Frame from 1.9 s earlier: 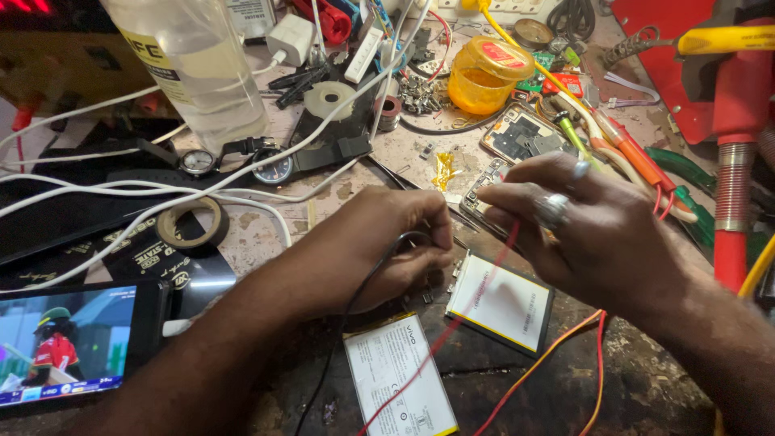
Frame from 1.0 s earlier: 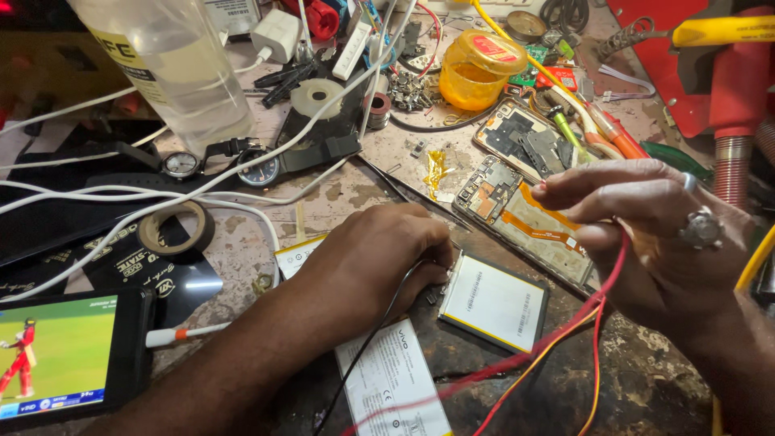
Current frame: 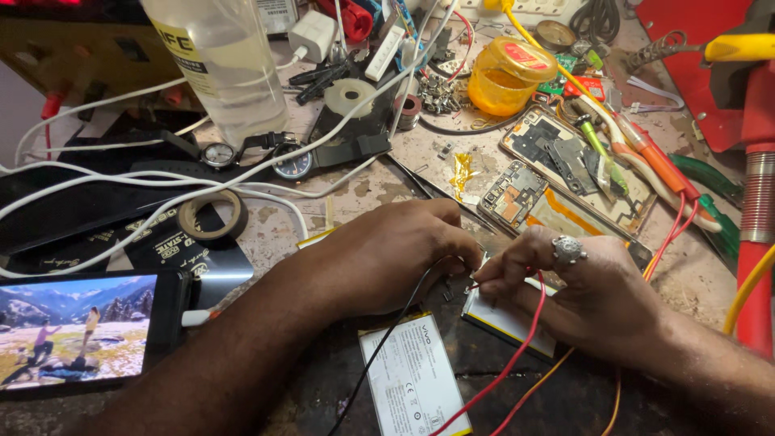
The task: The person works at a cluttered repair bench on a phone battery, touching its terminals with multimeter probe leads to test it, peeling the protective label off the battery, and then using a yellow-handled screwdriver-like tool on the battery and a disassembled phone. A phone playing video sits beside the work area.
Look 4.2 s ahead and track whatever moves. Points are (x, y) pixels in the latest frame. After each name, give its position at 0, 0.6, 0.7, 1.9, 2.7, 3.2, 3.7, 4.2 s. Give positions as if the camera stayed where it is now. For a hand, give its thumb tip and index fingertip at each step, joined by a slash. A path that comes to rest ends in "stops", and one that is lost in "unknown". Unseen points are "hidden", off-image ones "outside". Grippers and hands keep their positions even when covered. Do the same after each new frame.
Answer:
red probe lead: (513, 360) (548, 365) (549, 362) (568, 350) (557, 359) (566, 357) stops
black probe lead: (381, 342) (387, 342) (386, 346) (407, 330) (399, 337) stops
left hand: (450, 276)/(466, 271) (450, 281)/(463, 278) (454, 280)/(464, 276) (471, 277)/(488, 272) (467, 280)/(484, 275) (481, 279)/(495, 271) (476, 279)/(494, 270) (474, 277)/(494, 271)
right hand: (494, 291)/(517, 285) (489, 296)/(517, 297) (494, 300)/(522, 300) (507, 305)/(526, 300) (498, 299)/(519, 298) (510, 307)/(531, 300) stops

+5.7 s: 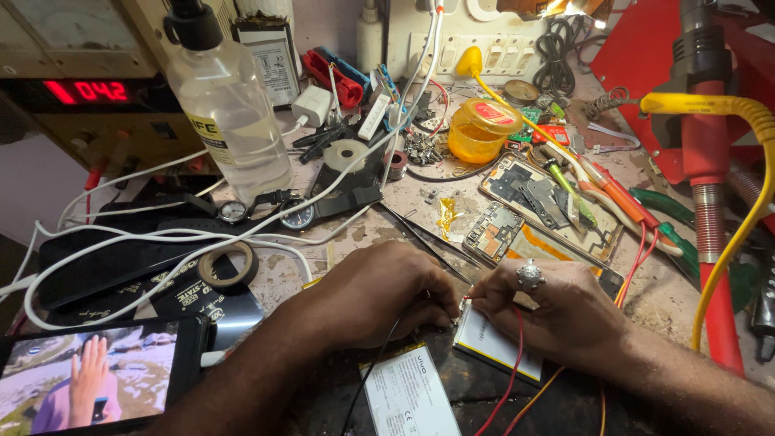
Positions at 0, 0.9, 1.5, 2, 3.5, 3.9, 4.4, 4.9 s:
black probe lead: (374, 361) (398, 384) (387, 365) (393, 367) (398, 364) (400, 357) stops
left hand: (432, 321)/(448, 313) (441, 335)/(439, 334) (442, 301)/(454, 295) (455, 304)/(466, 299) (456, 328)/(456, 305) (461, 323)/(461, 301) (467, 328)/(466, 301) (463, 325)/(461, 297)
right hand: (485, 311)/(487, 304) (485, 313)/(488, 301) (495, 304)/(500, 294) (500, 302)/(500, 294) (482, 327)/(492, 319) (489, 325)/(492, 316) (488, 325)/(493, 309) (492, 327)/(490, 309)

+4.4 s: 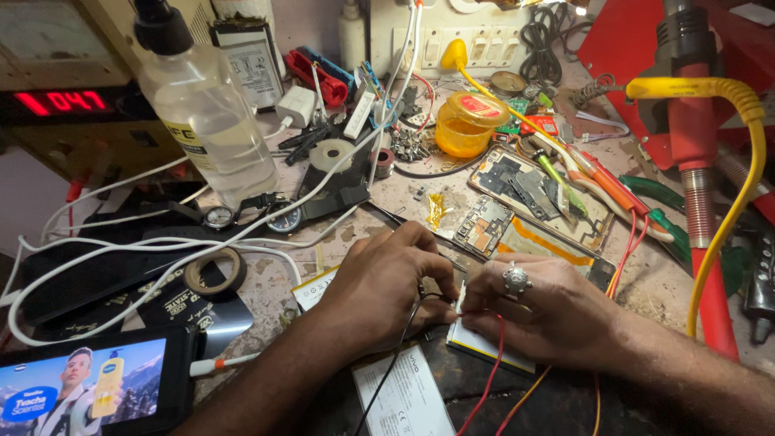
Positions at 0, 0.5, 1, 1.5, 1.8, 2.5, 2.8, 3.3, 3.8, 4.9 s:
white Tessco phone battery: (490, 338) (490, 338) (490, 338) (490, 338) (477, 311) (483, 308) (477, 307) (481, 292) (490, 278) (496, 268)
black probe lead: (391, 361) (391, 362) (408, 355) hidden hidden hidden hidden hidden hidden hidden
left hand: (451, 327)/(450, 299) (448, 324)/(446, 295) (476, 309)/(496, 286) (424, 426)/(444, 428) (444, 429)/(467, 421) (403, 301)/(411, 261) (404, 310)/(406, 260) (406, 316)/(415, 264) (421, 298)/(422, 273) (419, 297)/(404, 289)
right hand: (472, 323)/(476, 306) (477, 324)/(474, 306) (480, 314)/(496, 292) (476, 332)/(450, 318) (471, 361)/(451, 321) (481, 358)/(466, 271) (476, 356)/(470, 269) (485, 314)/(466, 249) (493, 292)/(484, 262) (504, 283)/(497, 254)

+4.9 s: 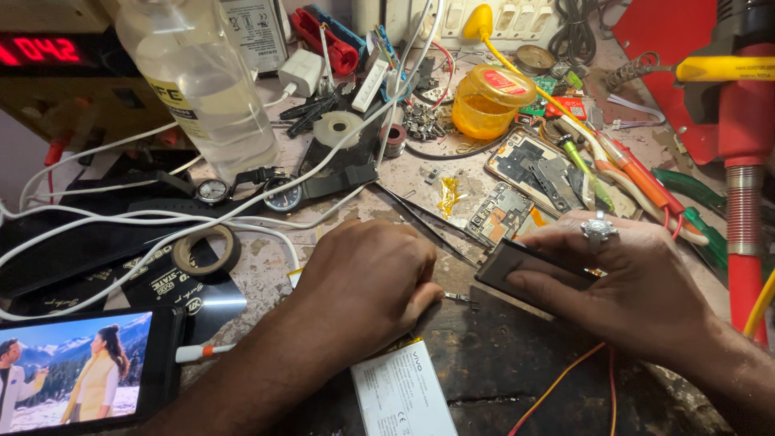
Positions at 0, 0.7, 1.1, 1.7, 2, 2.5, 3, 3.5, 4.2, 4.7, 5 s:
white Tessco phone battery: (530, 275) (518, 312) (508, 326) (493, 323) (489, 321) (481, 317) (481, 314) (482, 314) (500, 306) (497, 296) (498, 297)
left hand: (433, 299)/(415, 288) (416, 295)/(431, 266) (417, 319)/(448, 274) (419, 314)/(434, 263) (417, 307)/(418, 275) (410, 312)/(416, 286) (416, 314)/(418, 279) (402, 284)/(421, 272) (426, 271)/(427, 261) (420, 277)/(424, 250) (422, 277)/(421, 258)
right hand: (531, 288)/(524, 254) (526, 343)/(501, 309) (506, 383)/(480, 312) (482, 372)/(458, 305) (477, 360)/(464, 295) (468, 353)/(456, 297) (468, 355)/(455, 300) (472, 353)/(456, 298) (495, 343)/(472, 289) (493, 334)/(469, 278) (494, 333)/(471, 281)

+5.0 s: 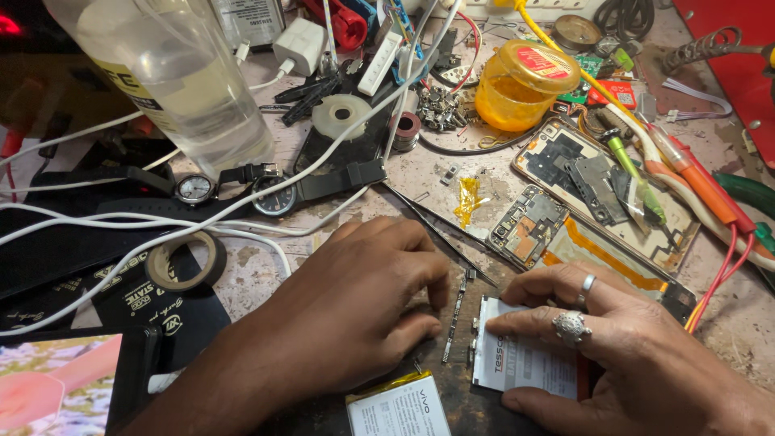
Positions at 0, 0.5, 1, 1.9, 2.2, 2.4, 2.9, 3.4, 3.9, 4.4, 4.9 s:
thin battery circuit strip: (455, 316) (469, 304) (490, 299) (533, 288) (526, 297) (526, 309) (507, 310) (504, 303) (502, 300) stops
left hand: (435, 334)/(434, 306) (435, 322)/(437, 324) (444, 310)/(420, 296) (526, 324)/(520, 285) (528, 343)/(530, 287) (531, 322)/(534, 291) (507, 272)/(509, 287) (499, 270)/(501, 285) (495, 263)/(496, 276) (491, 260)/(493, 273) (487, 255)/(486, 266)
right hand: (523, 401)/(497, 331) (521, 406)/(501, 328) (511, 329)/(495, 266) (570, 289)/(548, 219) (557, 309)/(537, 240) (552, 314)/(544, 245) (544, 336)/(521, 259) (544, 335)/(525, 255) (545, 340)/(522, 249) stops

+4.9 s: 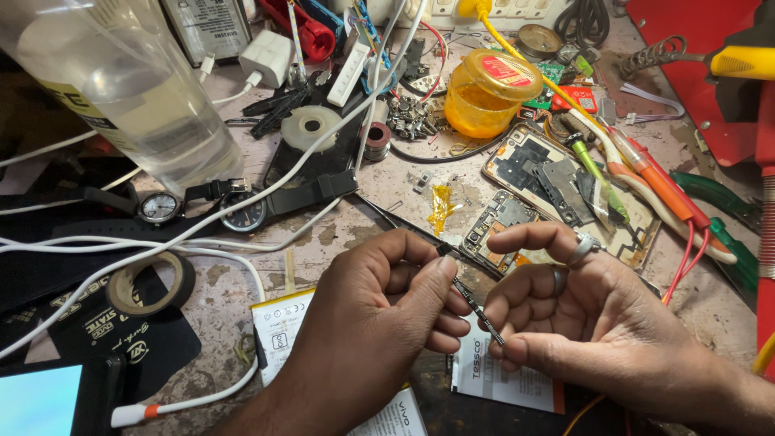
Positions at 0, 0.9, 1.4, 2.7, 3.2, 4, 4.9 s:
white Tessco phone battery: (509, 373) (509, 373) (509, 373) (509, 373) (509, 373) (509, 373) (545, 380)
thin battery circuit strip: (473, 303) (473, 303) (513, 305) (486, 294) (486, 296) (484, 301) (440, 318)
left hand: (452, 267)/(453, 277) (479, 309)/(472, 274) (492, 341)/(471, 237) (453, 283)/(429, 228) (454, 292)/(433, 222) (463, 292)/(431, 225) (424, 283)/(417, 231)
right hand: (517, 346)/(490, 254) (501, 370)/(478, 264) (552, 292)/(539, 249) (525, 318)/(522, 296) (524, 319)/(518, 296) (512, 337)/(512, 307) (543, 421)/(548, 347)

